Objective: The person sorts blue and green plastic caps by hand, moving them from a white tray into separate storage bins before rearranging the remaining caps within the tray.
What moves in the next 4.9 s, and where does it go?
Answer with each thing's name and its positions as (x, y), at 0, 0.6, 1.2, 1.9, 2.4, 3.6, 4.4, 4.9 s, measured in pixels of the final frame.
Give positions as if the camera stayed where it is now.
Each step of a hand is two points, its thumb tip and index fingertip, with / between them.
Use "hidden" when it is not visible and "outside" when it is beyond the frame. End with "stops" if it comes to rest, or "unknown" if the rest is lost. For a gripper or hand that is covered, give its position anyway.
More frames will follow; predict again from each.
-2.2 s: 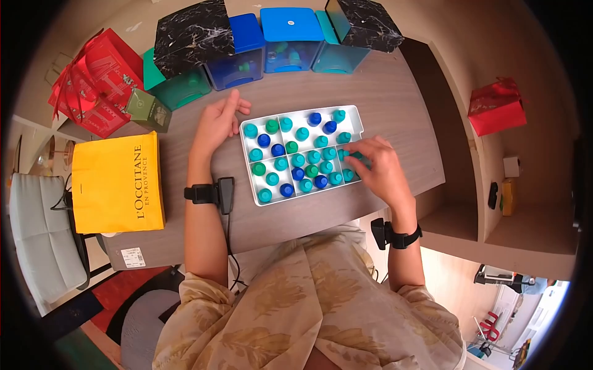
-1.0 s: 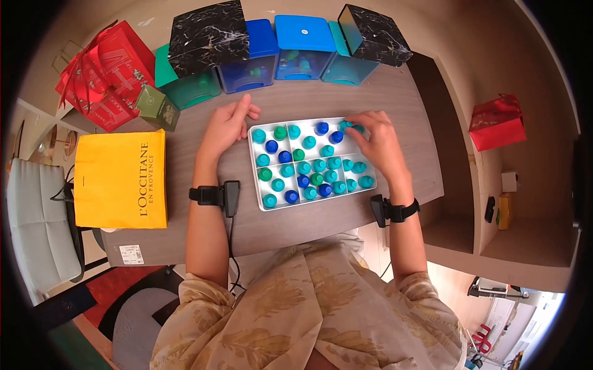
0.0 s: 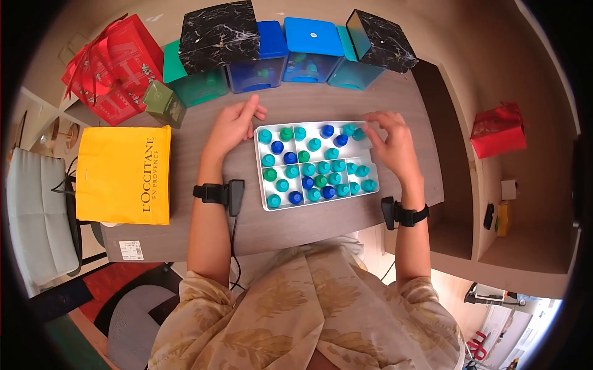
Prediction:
teal plastic cap: (359, 134) (359, 134) (358, 134) (358, 134) (358, 134) (358, 134) (350, 139) (309, 143)
teal plastic cap: (348, 129) (348, 129) (348, 129) (348, 129) (348, 129) (348, 129) (345, 131) (300, 131)
blue plastic cap: (341, 140) (341, 142) (356, 152) hidden hidden hidden (358, 151) (358, 151)
teal plastic cap: (332, 154) (332, 154) (332, 154) (344, 152) hidden hidden (348, 152) (348, 152)
teal plastic cap: (314, 144) (314, 144) (314, 144) (314, 144) (312, 146) hidden (334, 154) (334, 154)
right hand: (368, 129)/(367, 120) (350, 145)/(347, 137) (358, 147)/(359, 142) (345, 152)/(345, 149) (318, 150)/(318, 144) (313, 136)/(309, 130) (359, 133)/(355, 126) (312, 133)/(306, 125)

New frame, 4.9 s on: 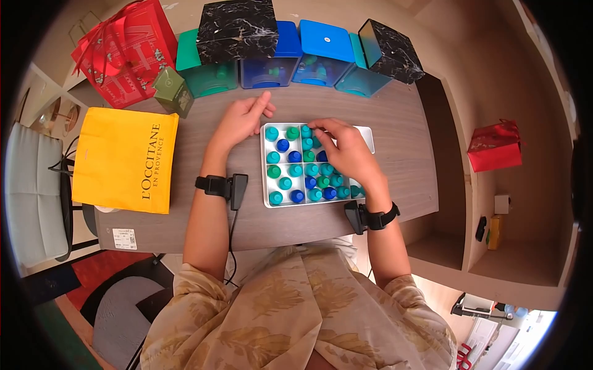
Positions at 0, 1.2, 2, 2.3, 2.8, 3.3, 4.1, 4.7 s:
pair of teal plastic caps: hidden (341, 147) (324, 140) stops
pair of teal plastic caps: (340, 187) (340, 187) (340, 187) (339, 188) (356, 150) (335, 137) stops
pair of teal plastic caps: (358, 173) (358, 173) (358, 173) (358, 173) (358, 173) (358, 173) (359, 174) (353, 135)
right hand: (319, 134)/(314, 126) (352, 153)/(349, 144) (346, 147)/(343, 136) (344, 194)/(339, 181) (367, 155)/(368, 145) (345, 135)/(344, 127) (360, 176)/(359, 165) (359, 133)/(360, 125)

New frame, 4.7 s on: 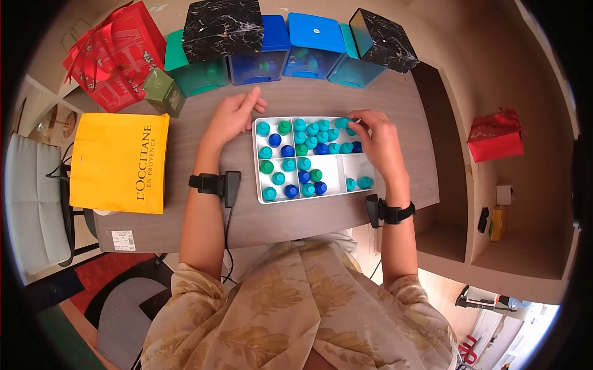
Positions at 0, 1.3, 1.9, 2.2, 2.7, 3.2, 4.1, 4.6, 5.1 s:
pair of teal plastic caps: (359, 183) (357, 182) (357, 174) (357, 177) (357, 174) (355, 128) (350, 132) stops
green plastic cap: (316, 175) (316, 175) (316, 175) (316, 175) (316, 175) (316, 175) (318, 173) (358, 127) (356, 126)
right hand: (353, 124)/(353, 116) (357, 186)/(354, 176) (364, 177)/(361, 168) (358, 183)/(355, 171) (357, 177)/(356, 167) (359, 127)/(358, 119) (325, 173)/(324, 166) (363, 126)/(362, 119) (327, 186)/(327, 176)

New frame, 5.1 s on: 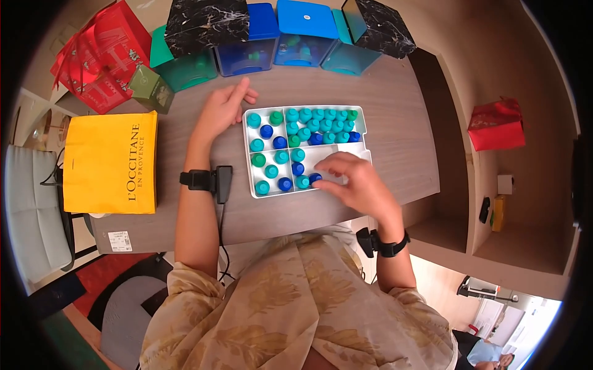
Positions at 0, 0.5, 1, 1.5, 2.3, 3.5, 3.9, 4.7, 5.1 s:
blue plastic cap: (315, 179) (369, 120) (361, 122) (358, 125) stops
right hand: (322, 178)/(322, 168) (372, 122)/(377, 113) (366, 126)/(368, 118) (365, 127)/(364, 118) (367, 127)/(365, 119) (366, 124)/(362, 117) (357, 123)/(358, 114) (295, 129)/(295, 124) (292, 138)/(291, 132)

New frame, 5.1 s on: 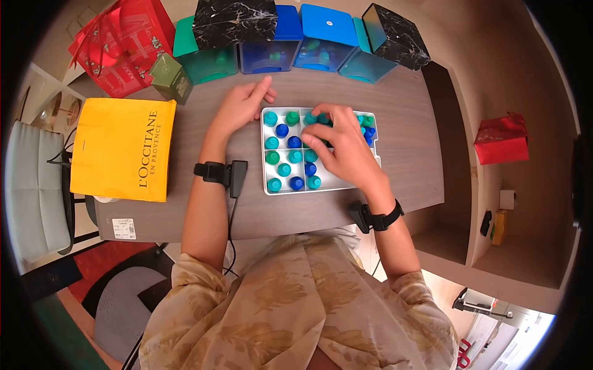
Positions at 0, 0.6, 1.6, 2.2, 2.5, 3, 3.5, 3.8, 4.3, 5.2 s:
pair of teal plastic caps: (289, 163) (289, 163) (281, 168) (325, 155) stops
green plastic cap: (272, 157) (272, 157) (272, 157) (272, 157) (272, 157) (273, 163) (273, 168) (297, 154) (342, 164) (343, 163)
teal plastic cap: (274, 185) (274, 185) (274, 185) (274, 185) (274, 185) (274, 185) (273, 185) (294, 172) (340, 176) hidden
right hand: (310, 138)/(309, 132) (324, 168)/(325, 153) (289, 175)/(282, 168) (331, 163)/(328, 150) (336, 167)/(334, 147) (276, 183)/(270, 165) (278, 189)/(274, 180) (309, 176)/(304, 166) (351, 179)/(346, 171) (299, 188)/(296, 180)

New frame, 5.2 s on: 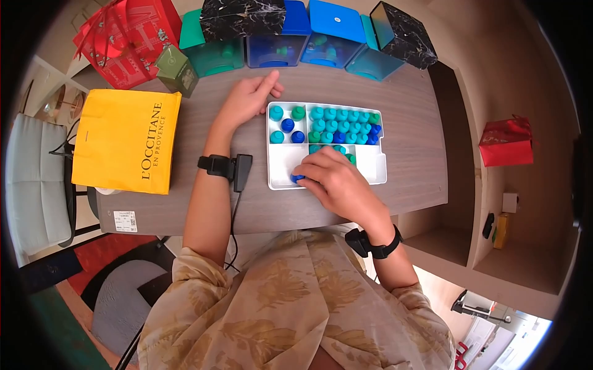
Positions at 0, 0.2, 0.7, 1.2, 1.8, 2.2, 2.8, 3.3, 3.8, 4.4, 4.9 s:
blue plastic cap: (297, 177) (323, 163) (332, 177) (332, 177) (332, 177) (332, 177) (332, 177) (332, 177) (332, 177) (332, 177) hidden
green plastic cap: (298, 113) (298, 113) (298, 113) (297, 113) (332, 163) (327, 165) (327, 165) (327, 165) (327, 165) (327, 165) hidden
blue plastic cap: (297, 137) (297, 137) (297, 137) (297, 137) (297, 137) (297, 137) (343, 157) (338, 167) (339, 167) (340, 167) hidden
blue plastic cap: (287, 125) (287, 125) (287, 125) (287, 125) (287, 125) (287, 125) (287, 125) (287, 125) (286, 125) (362, 152) hidden
right hand: (304, 183)/(302, 175) (337, 166)/(336, 156) (343, 173)/(341, 162) (302, 119)/(299, 110) (344, 169)/(339, 160) (324, 151)/(321, 142) (356, 160)/(356, 151) (349, 166)/(347, 159) (295, 129)/(291, 119) (368, 157)/(368, 148) (304, 142)/(302, 127)

